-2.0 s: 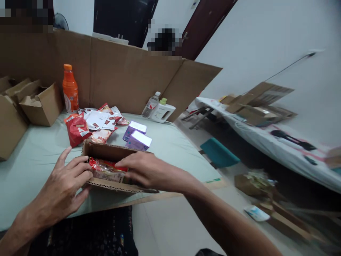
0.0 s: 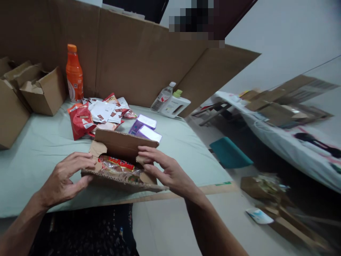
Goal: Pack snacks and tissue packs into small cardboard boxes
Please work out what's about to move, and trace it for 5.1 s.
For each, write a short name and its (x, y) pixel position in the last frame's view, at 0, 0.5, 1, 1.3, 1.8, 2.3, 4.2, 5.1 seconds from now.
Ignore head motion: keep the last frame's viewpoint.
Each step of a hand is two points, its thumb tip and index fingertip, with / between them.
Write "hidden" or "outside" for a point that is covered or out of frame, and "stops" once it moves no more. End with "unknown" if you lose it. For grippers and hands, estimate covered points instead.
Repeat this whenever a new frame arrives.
small taped cardboard box: (123, 164) (125, 164) (120, 162) (131, 171) (194, 183) (192, 121) (180, 122) (180, 122)
small taped cardboard box: (45, 92) (45, 92) (45, 92) (45, 92) (45, 92) (45, 92) (43, 121) (93, 169)
left hand: (90, 172)/(98, 167) (94, 162)/(105, 148) (90, 159)/(100, 154) (94, 169)/(106, 162) (134, 180)/(143, 162) (120, 173)/(125, 166) (29, 113)/(29, 114) (41, 181)/(51, 185)
right hand: (145, 164)/(137, 156) (142, 179)/(136, 160) (136, 187)/(124, 165) (142, 201)/(130, 172) (203, 206)/(194, 185) (192, 123)/(195, 120) (112, 198)/(108, 191) (130, 199)/(133, 154)

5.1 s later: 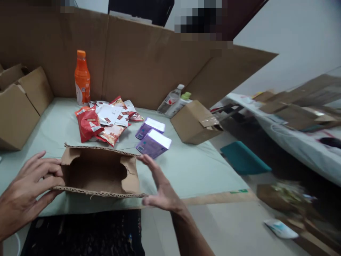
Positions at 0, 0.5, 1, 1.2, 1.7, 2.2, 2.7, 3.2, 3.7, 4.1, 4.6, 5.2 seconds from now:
small taped cardboard box: (100, 173) (102, 173) (104, 187) (107, 190) (106, 184) (105, 184) (103, 174) (104, 171) (102, 168) (102, 167) stops
purple tissue pack: (154, 144) (155, 147) (129, 153) (108, 162) (118, 157) (105, 168) (81, 170) (80, 169) (83, 165) stops
purple tissue pack: (150, 129) (150, 129) (150, 129) (150, 129) (150, 129) (150, 129) (150, 129) (150, 129) (150, 129) (147, 133) (124, 152) (107, 164)
left hand: (54, 183)/(63, 188) (54, 185)/(66, 188) (61, 196)/(71, 197) (65, 198)/(78, 191) (66, 198)/(72, 198) (68, 197)/(69, 195) (62, 194)/(66, 193) (61, 193)/(71, 190) (61, 188)/(74, 185) (65, 189)/(76, 185) (70, 190)/(77, 181) (70, 191)/(81, 178)
right hand: (142, 206)/(143, 159) (154, 150)/(168, 141) (133, 169)/(147, 144) (114, 179)/(131, 151) (124, 177)/(149, 149) (111, 176)/(117, 155) (95, 179)/(92, 171) (88, 175)/(87, 163) (135, 171)/(130, 170) (147, 134)/(150, 124) (132, 159)/(130, 133) (121, 156)/(116, 147)

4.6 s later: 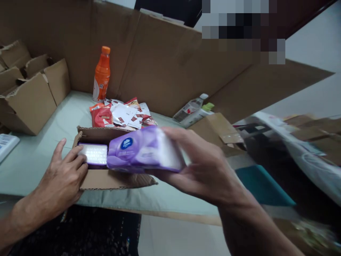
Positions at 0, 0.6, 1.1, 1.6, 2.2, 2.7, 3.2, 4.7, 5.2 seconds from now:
small taped cardboard box: (113, 162) (111, 162) (111, 160) (111, 157) (140, 162) (188, 150) (196, 129) (195, 134) (195, 134)
purple tissue pack: (145, 151) (121, 160) (121, 160) hidden hidden hidden hidden hidden hidden
small brown cardboard box: (28, 105) (28, 105) (28, 105) (28, 105) (28, 105) (28, 105) (28, 105) (28, 105) (29, 115)
small red snack packet: (125, 131) (125, 131) (125, 131) (125, 131) (125, 131) (125, 131) (125, 131) hidden (128, 108)
left hand: (80, 179)/(87, 172) (80, 180)/(93, 169) (82, 176)/(86, 151) (83, 158)/(90, 146) (93, 162)/(99, 147) (98, 167)/(102, 160) (99, 168)/(102, 160) (38, 133)/(30, 120) (23, 125)/(24, 125)
right hand: (151, 160)/(154, 132) (135, 154)/(130, 144) (138, 154)/(130, 153) (135, 179)/(127, 150) (158, 181)/(157, 163) (202, 157)/(207, 150) (200, 130)/(208, 129) unknown

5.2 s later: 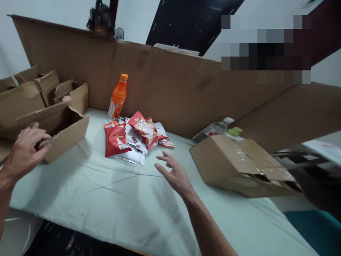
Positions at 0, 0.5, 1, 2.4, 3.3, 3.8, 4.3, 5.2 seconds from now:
small brown cardboard box: (56, 132) (130, 193) (130, 195) (134, 198) (131, 197) (133, 197) (133, 197) (136, 198)
large red snack bag: (116, 141) (116, 141) (116, 141) (116, 141) (171, 190) (176, 192) (327, 158) (119, 208)
left hand: (50, 140)/(50, 140) (84, 205)/(98, 217) (78, 202)/(93, 211) (82, 200)/(101, 213) (80, 201)/(100, 213) (82, 201)/(99, 214) (84, 200)/(99, 210) (106, 224)/(118, 222)
right hand: (155, 164)/(155, 159) (185, 210)/(167, 182) (159, 199)/(160, 202) (170, 183)/(172, 172) (171, 194)/(174, 191) (173, 189)/(174, 193) (264, 185)/(272, 189) (134, 217)/(128, 217)

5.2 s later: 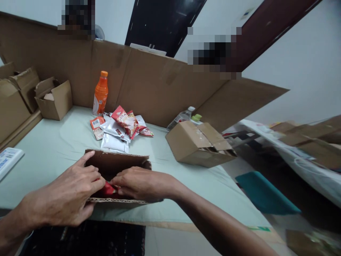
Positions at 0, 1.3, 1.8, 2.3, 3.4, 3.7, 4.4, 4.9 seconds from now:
small brown cardboard box: (118, 174) hidden (137, 170) (128, 172) (116, 190) (110, 186) (102, 174) (110, 176)
white foil snack packets: (115, 129) (154, 169) (154, 175) (156, 171) (116, 170) (117, 164) (108, 175) (108, 175)
right hand: (119, 191)/(114, 193) (166, 166)/(164, 168) (151, 176)/(147, 167) (154, 163)/(156, 161) (133, 171)/(132, 173) (134, 171)/(133, 174) (131, 166)/(125, 162) (140, 180)/(129, 184)

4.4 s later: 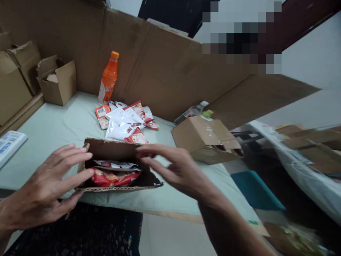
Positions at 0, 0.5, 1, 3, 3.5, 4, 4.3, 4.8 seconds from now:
small brown cardboard box: (117, 167) (117, 167) (117, 170) (242, 175) stops
small red snack packet: (136, 137) (136, 137) (136, 137) (136, 142) (134, 143) (144, 143) (159, 155) (174, 154)
small open cardboard box: (58, 81) (58, 81) (58, 81) (58, 81) (58, 82) (89, 126) (118, 164) (118, 163)
left hand: (77, 183)/(95, 175) (89, 179)/(97, 168) (87, 176)/(99, 162) (92, 149)/(95, 140) (64, 83)/(55, 76) unknown
right hand: (142, 158)/(135, 154) (147, 172)/(136, 175) (133, 194)/(125, 161) (130, 157)/(138, 140) (137, 158)/(133, 144) (149, 156)/(146, 144) (157, 171)/(154, 157) (144, 186)/(136, 175)

